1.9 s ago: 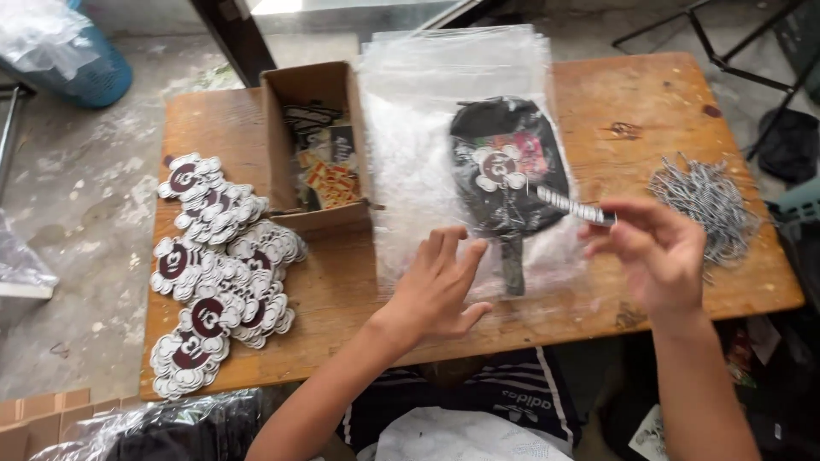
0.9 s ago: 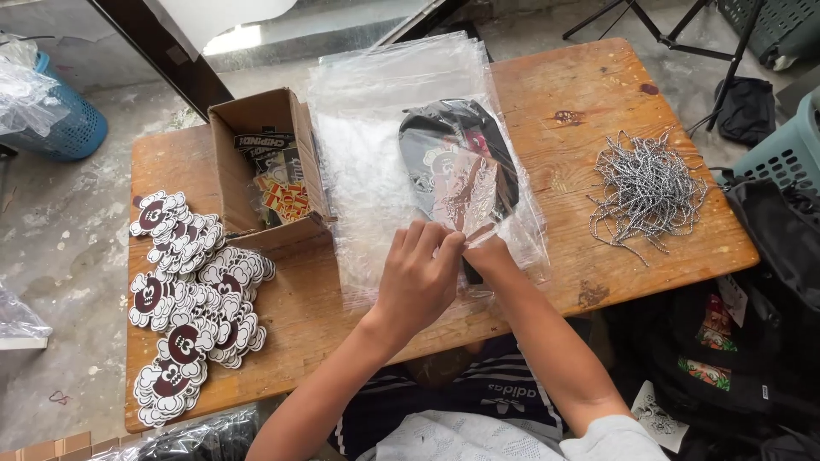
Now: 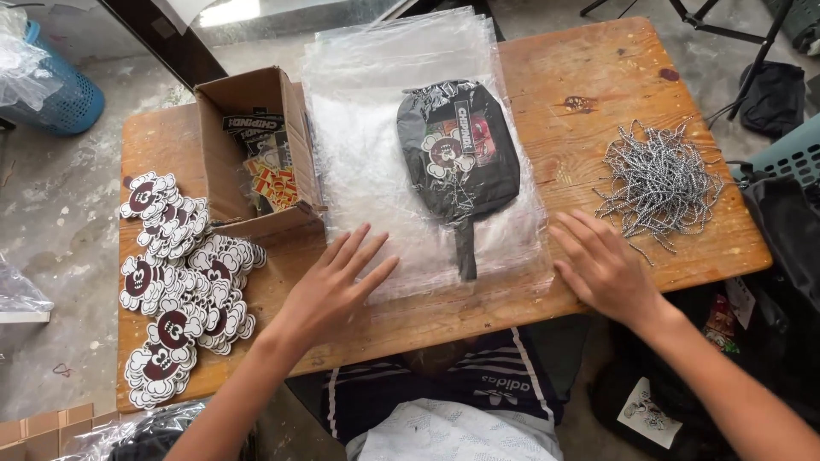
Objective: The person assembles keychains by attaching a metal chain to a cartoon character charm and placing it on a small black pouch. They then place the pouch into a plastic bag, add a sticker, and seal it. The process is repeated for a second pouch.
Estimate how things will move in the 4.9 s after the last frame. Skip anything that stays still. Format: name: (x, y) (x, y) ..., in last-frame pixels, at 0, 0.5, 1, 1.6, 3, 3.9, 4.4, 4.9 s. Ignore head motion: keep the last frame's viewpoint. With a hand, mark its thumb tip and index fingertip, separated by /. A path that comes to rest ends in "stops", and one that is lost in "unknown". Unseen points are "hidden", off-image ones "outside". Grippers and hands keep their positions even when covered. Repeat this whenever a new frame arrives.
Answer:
black pouch with red print: (459, 152) (459, 152) (461, 159) (457, 160) (234, 411) outside outside outside
clear plastic bag: (425, 160) (424, 159) (420, 146) (420, 146) (191, 428) outside outside outside
left hand: (363, 300)/(394, 262) (382, 270)/(388, 264) (355, 198)/(366, 210) (415, 238)/(444, 191) (178, 431)/(153, 402) outside outside (293, 431)/(305, 410)
right hand: (551, 263)/(546, 230) (543, 240)/(513, 220) (530, 162)/(523, 187) (511, 166)/(514, 192) (342, 332)/(336, 297) outside/(105, 439) (124, 459)/(111, 437) (402, 388)/(400, 389)

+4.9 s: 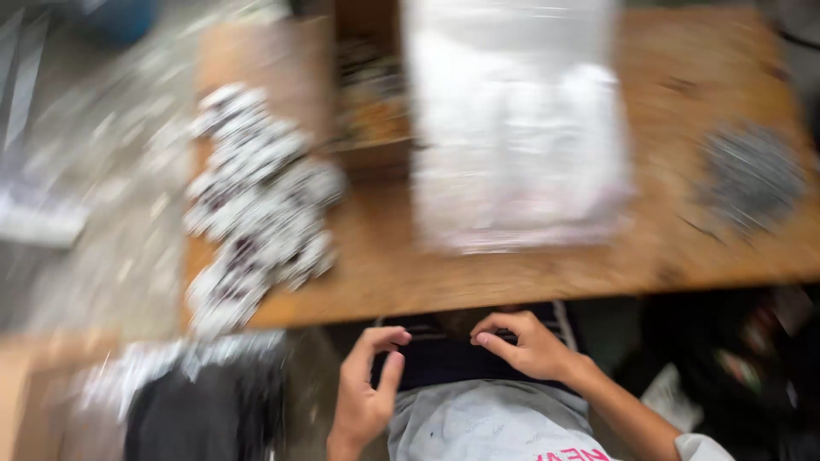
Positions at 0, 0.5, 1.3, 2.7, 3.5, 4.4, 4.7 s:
black pouch with white cartoon patch: hidden outside outside (585, 54) (579, 77) (578, 66) (553, 95)
left hand: (395, 354)/(405, 336) (819, 354)/(817, 340) outside (496, 93)/(476, 51) (523, 81)/(496, 58) (559, 85)/(521, 29) (542, 100)/(498, 56)
right hand: (482, 337)/(475, 338) outside outside (682, 112)/(671, 115) (660, 132)/(647, 108) (641, 126)/(632, 113) (618, 138)/(609, 144)

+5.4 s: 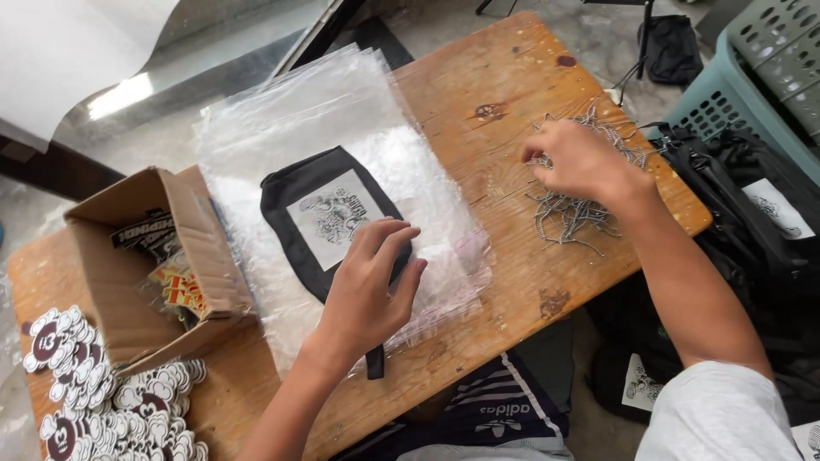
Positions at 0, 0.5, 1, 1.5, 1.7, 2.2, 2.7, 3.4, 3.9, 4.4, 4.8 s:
thin silver chain: hidden (550, 149) (532, 146) hidden hidden hidden hidden (362, 172) (335, 243) (358, 243) (341, 237)
cartoon character charm: outside outside outside outside outside outside outside (296, 233) (317, 241) (335, 244) (339, 243)
left hand: (421, 261)/(418, 232) (427, 275)/(430, 249) (364, 365)/(372, 341) outside outside outside outside (293, 247)/(276, 244) (316, 257)/(302, 247) (321, 262)/(322, 262) (319, 261)/(324, 265)
right hand: (535, 168)/(531, 164) (532, 157)/(533, 152) (528, 150)/(529, 147) (322, 314)/(302, 332) (218, 448)/(209, 436) outside outside (366, 188)/(339, 181) (342, 245)/(338, 240) (355, 242)/(359, 247) (348, 246)/(339, 232)

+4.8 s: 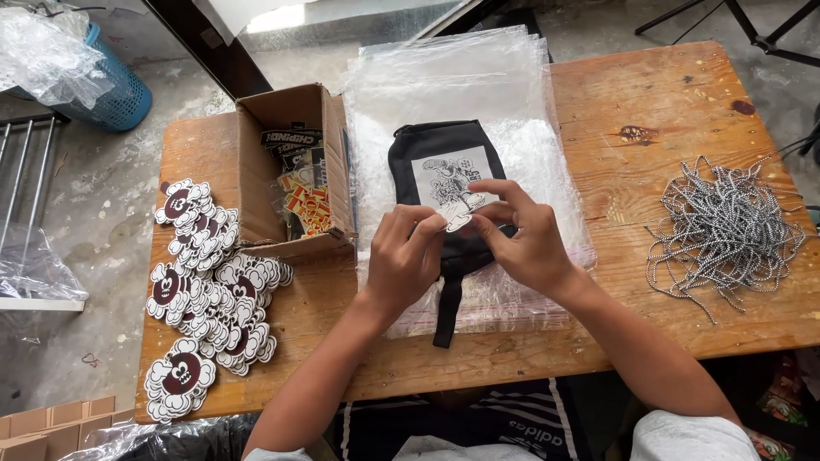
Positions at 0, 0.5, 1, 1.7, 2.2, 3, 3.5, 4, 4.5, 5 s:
thin silver chain: (469, 205) (489, 208) (523, 198) (485, 258) (473, 263) (461, 266) (464, 248) (460, 224) (460, 234) (457, 230)
cartoon character charm: (466, 210) (470, 223) (482, 232) (509, 260) (497, 274) (506, 277) (487, 271) stops
left hand: (439, 220)/(444, 226) (449, 230)/(455, 238) (463, 254)/(466, 249) (435, 284)/(461, 282) (455, 249)/(458, 241) (439, 258)/(435, 276) (443, 222)/(444, 241) (452, 234)/(452, 220) (453, 229)/(458, 222) (456, 228)/(450, 221)
right hand: (471, 216)/(470, 200) (498, 195)/(488, 196) (545, 164)/(534, 171) (492, 248)/(492, 249) (481, 266)/(482, 266) (478, 258)/(477, 252) (501, 238)/(482, 232) (476, 217)/(469, 204) (465, 218)/(456, 210) (459, 228)/(456, 219)

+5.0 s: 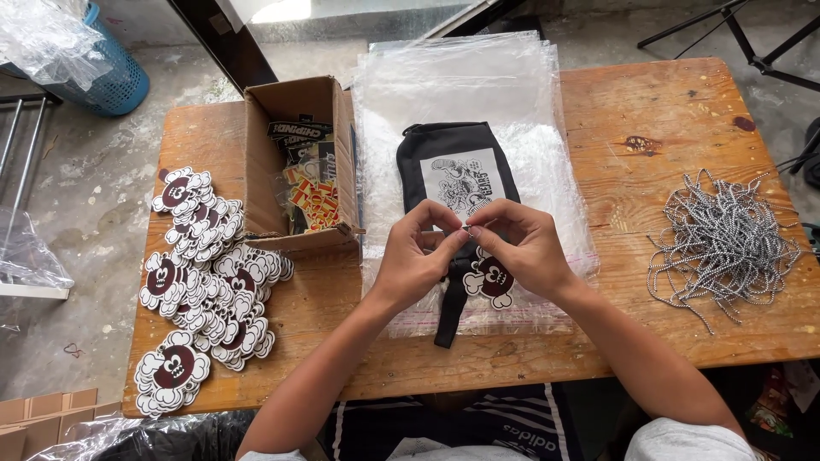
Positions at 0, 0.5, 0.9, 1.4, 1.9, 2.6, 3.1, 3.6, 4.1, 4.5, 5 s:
left hand: (467, 230)/(461, 222) (464, 231)/(457, 223) (461, 238)/(460, 225) (464, 242)/(477, 232) (457, 239)/(460, 238) (469, 244)/(471, 238) (467, 239)/(470, 239) (463, 242)/(463, 245) (463, 240)/(466, 242) stops
right hand: (470, 230)/(467, 221) (466, 237)/(462, 225) (472, 246)/(465, 245) (477, 235)/(475, 243) (478, 237)/(480, 240) (476, 242)/(473, 248) (474, 240)/(472, 236) (470, 242)/(466, 249) (471, 239)/(470, 241) (469, 240)/(467, 238) (483, 233)/(480, 231)

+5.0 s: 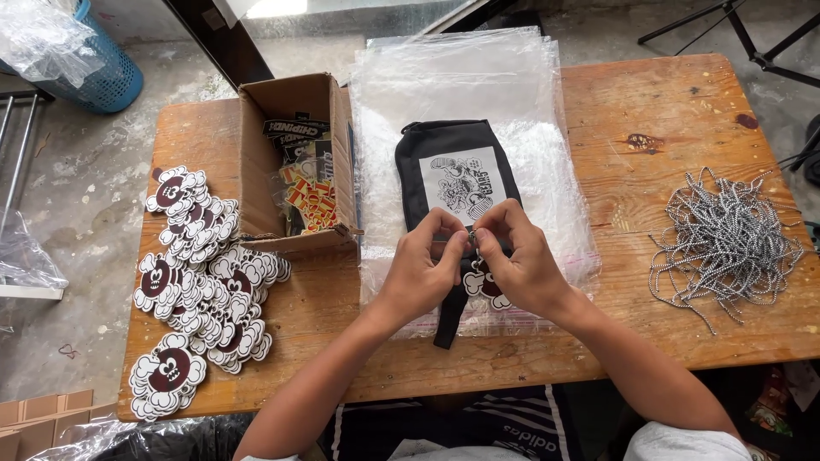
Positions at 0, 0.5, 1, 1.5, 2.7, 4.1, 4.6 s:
black pouch with white cartoon patch: (457, 190) (457, 190) (457, 190) (459, 199) (584, 315) (540, 288) (538, 276)
thin silver chain: (470, 234) (468, 236) (465, 243) (457, 255) (606, 381) (538, 329) (541, 321)
cartoon character charm: (493, 277) (493, 279) (508, 272) (477, 215) (579, 315) (533, 269) (523, 266)
left hand: (461, 235)/(465, 238) (454, 244)/(460, 243) (446, 235)/(442, 232) (431, 213)/(398, 189) (451, 306)/(446, 289) (501, 277)/(496, 273) (504, 262)/(497, 261)
right hand: (483, 232)/(480, 231) (482, 242)/(480, 241) (501, 255)/(500, 249) (494, 190)/(521, 176) (624, 357)/(620, 319) (565, 314)/(560, 284) (560, 321)/(551, 293)

